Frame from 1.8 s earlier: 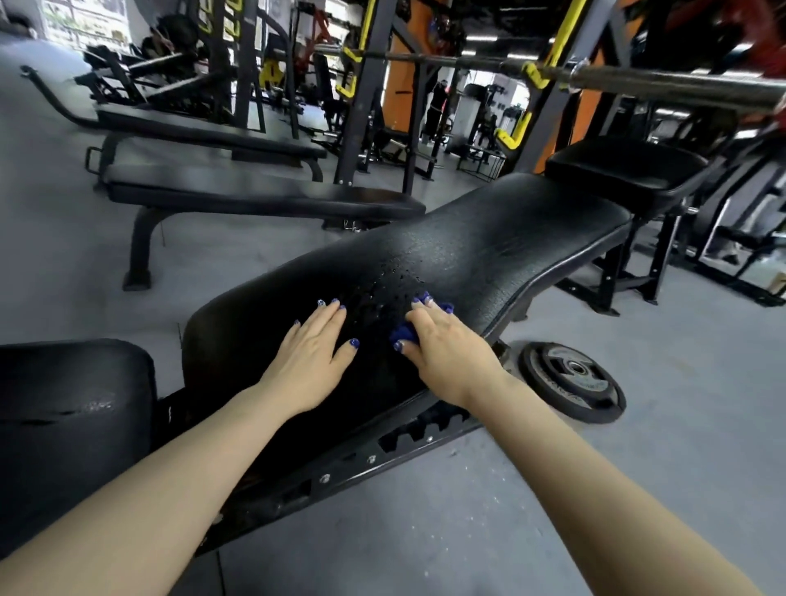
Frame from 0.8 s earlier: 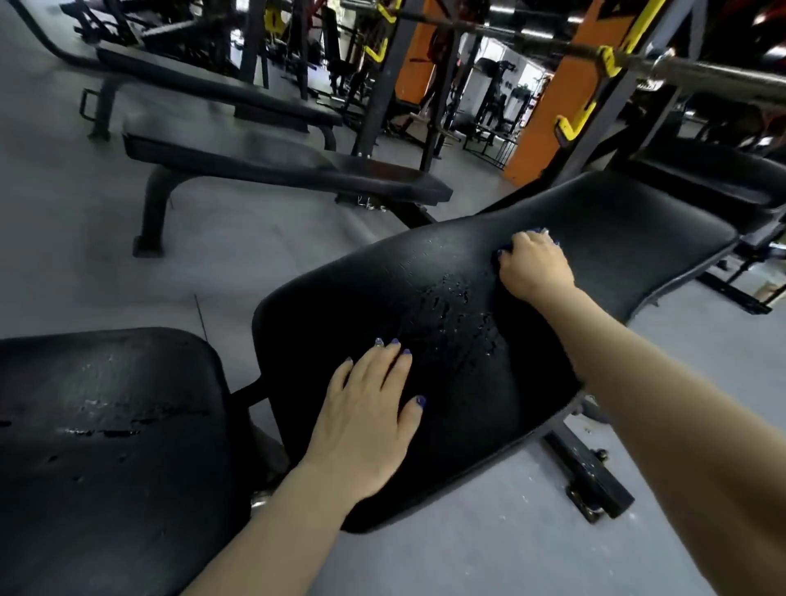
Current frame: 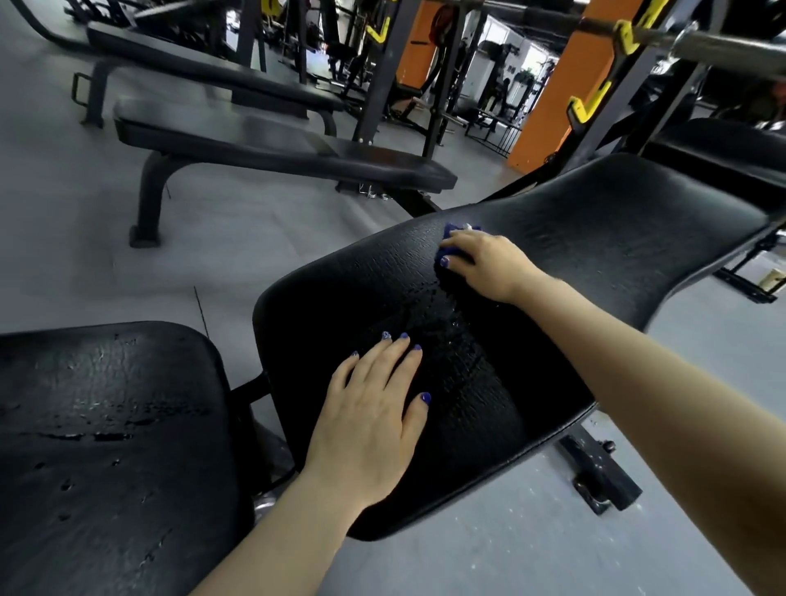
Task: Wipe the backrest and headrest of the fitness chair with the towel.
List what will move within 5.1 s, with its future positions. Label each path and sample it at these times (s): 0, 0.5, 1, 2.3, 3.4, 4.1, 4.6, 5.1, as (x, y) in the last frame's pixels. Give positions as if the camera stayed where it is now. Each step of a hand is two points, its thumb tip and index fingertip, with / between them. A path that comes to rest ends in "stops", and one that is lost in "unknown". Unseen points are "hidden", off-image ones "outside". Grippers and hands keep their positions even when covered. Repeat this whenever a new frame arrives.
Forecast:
blue towel: (454, 240) (509, 254) (510, 342) (394, 249) (433, 386) (338, 268) (391, 326) (416, 345)
left hand: (421, 389)/(416, 345) (421, 393)/(418, 348) (422, 399)/(414, 344) (394, 404)/(393, 350) (378, 417)/(367, 351) (368, 413)/(364, 350) (367, 429)/(351, 365) (165, 494)/(168, 422)
right hand: (444, 260)/(441, 250) (502, 258)/(506, 248) (508, 358)/(505, 306) (389, 254)/(385, 242) (436, 422)/(431, 386) (326, 279)/(330, 267) (385, 342)/(382, 314) (412, 374)/(415, 350)

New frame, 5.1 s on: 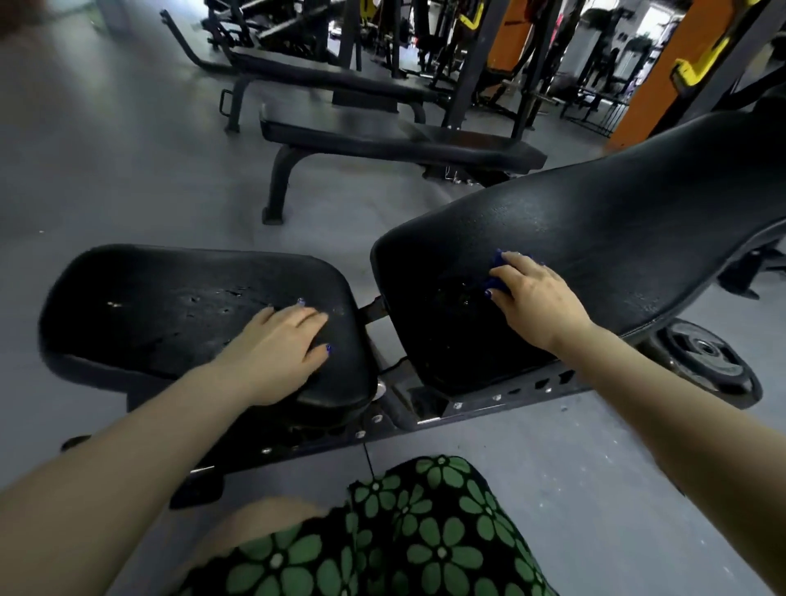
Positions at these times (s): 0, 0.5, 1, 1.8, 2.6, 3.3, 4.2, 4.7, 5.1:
blue towel: (499, 273) (457, 311) (479, 243) (372, 260) (426, 344) (455, 343) (225, 348) (323, 311) (314, 279)
left hand: (331, 341)/(327, 306) (326, 350)/(323, 331) (320, 355)/(310, 349) (319, 353)/(310, 347) (325, 348)/(329, 323) (237, 334)/(252, 311) (216, 320)/(235, 310) (184, 311)/(206, 305) (180, 310)/(203, 309)
right hand: (494, 294)/(498, 278) (452, 346)/(455, 330) (475, 256)/(478, 252) (366, 270)/(368, 268) (421, 370)/(418, 348) (449, 354)/(450, 326) (196, 369)/(221, 345) (320, 315)/(320, 300) (311, 283)/(311, 272)

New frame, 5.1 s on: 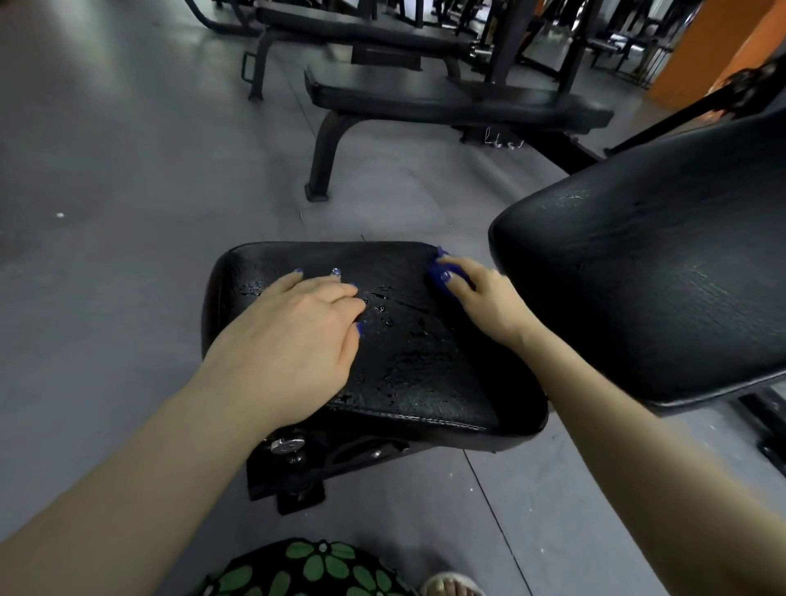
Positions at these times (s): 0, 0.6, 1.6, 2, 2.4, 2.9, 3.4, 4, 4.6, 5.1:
blue towel: (446, 273) (398, 363) (360, 245) (377, 252) (430, 361) (428, 377) (362, 348) (298, 240) (319, 342) (326, 326)
left hand: (350, 325)/(355, 318) (338, 318)/(346, 300) (319, 324)/(334, 323) (324, 328)/(333, 331) (309, 326)/(323, 317) (267, 356)/(288, 306) (254, 365)/(281, 302) (257, 364)/(278, 306) (239, 371)/(272, 300) (224, 373)/(262, 295)
right hand: (446, 278)/(438, 264) (392, 388)/(385, 349) (360, 248)/(347, 234) (372, 253)/(367, 248) (425, 371)/(408, 337) (424, 382)/(411, 350) (358, 369)/(346, 329) (290, 224)/(285, 224) (315, 353)/(321, 315) (332, 337)/(313, 306)

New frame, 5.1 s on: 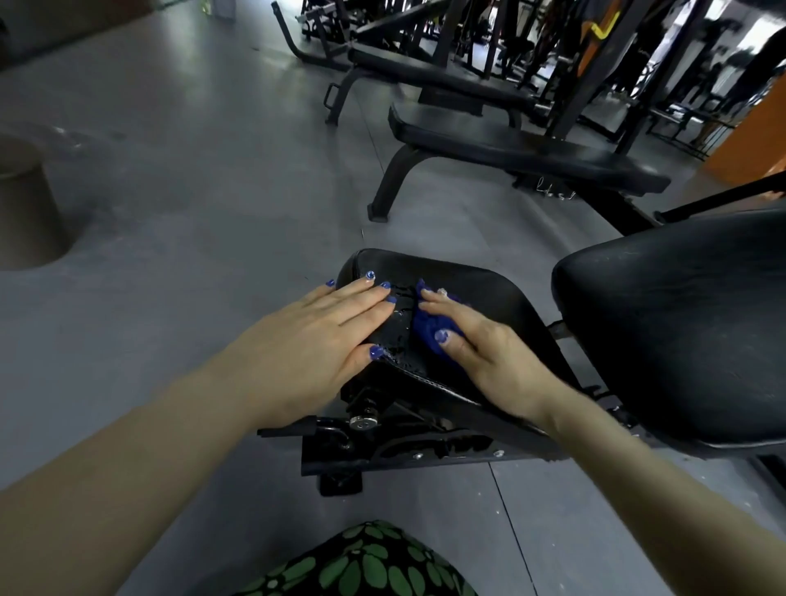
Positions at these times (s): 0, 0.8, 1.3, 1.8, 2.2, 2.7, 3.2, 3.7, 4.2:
blue towel: (431, 323) (479, 354) (420, 294) (408, 291) (435, 352) (375, 260) (371, 287) (373, 328) (364, 336)
left hand: (379, 340)/(396, 289) (370, 344)/(391, 289) (357, 347)/(377, 289) (342, 332)/(357, 278) (330, 313)/(359, 267) (325, 294)/(361, 254) (317, 295)/(361, 251) (323, 295)/(360, 253) (341, 290)/(366, 255)
right hand: (437, 333)/(421, 306) (474, 367)/(464, 336) (415, 289)/(400, 269) (401, 283)/(382, 262) (439, 363)/(416, 330) (374, 260)/(372, 249) (371, 282)/(372, 276) (372, 341)/(367, 306) (363, 366)/(366, 320)

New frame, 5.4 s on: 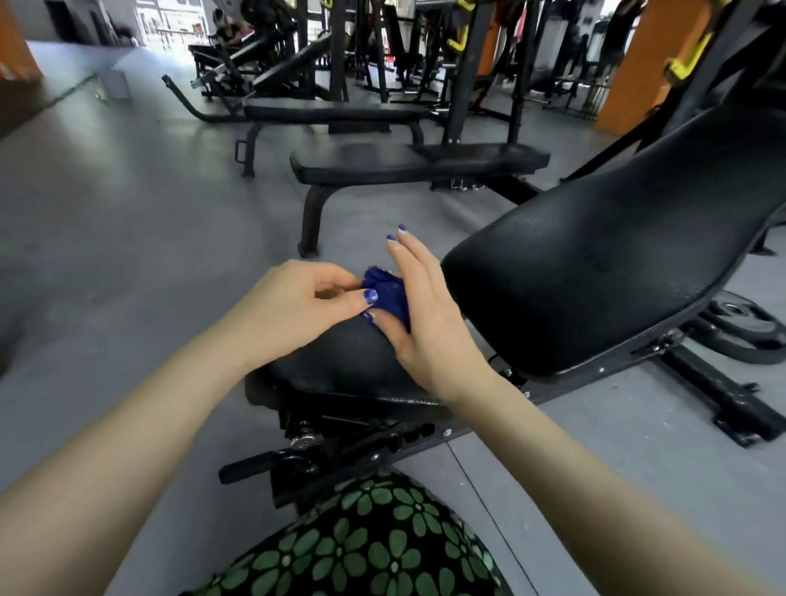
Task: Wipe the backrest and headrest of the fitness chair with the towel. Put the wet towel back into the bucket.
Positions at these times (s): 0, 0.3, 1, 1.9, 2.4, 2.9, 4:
blue towel: (387, 296) (360, 263) (291, 209) hidden outside outside outside
left hand: (382, 295)/(379, 292) (352, 263)/(348, 251) (274, 211)/(269, 187) unknown
right hand: (373, 307)/(394, 244) (345, 294)/(359, 222) (303, 213)/(289, 205) unknown

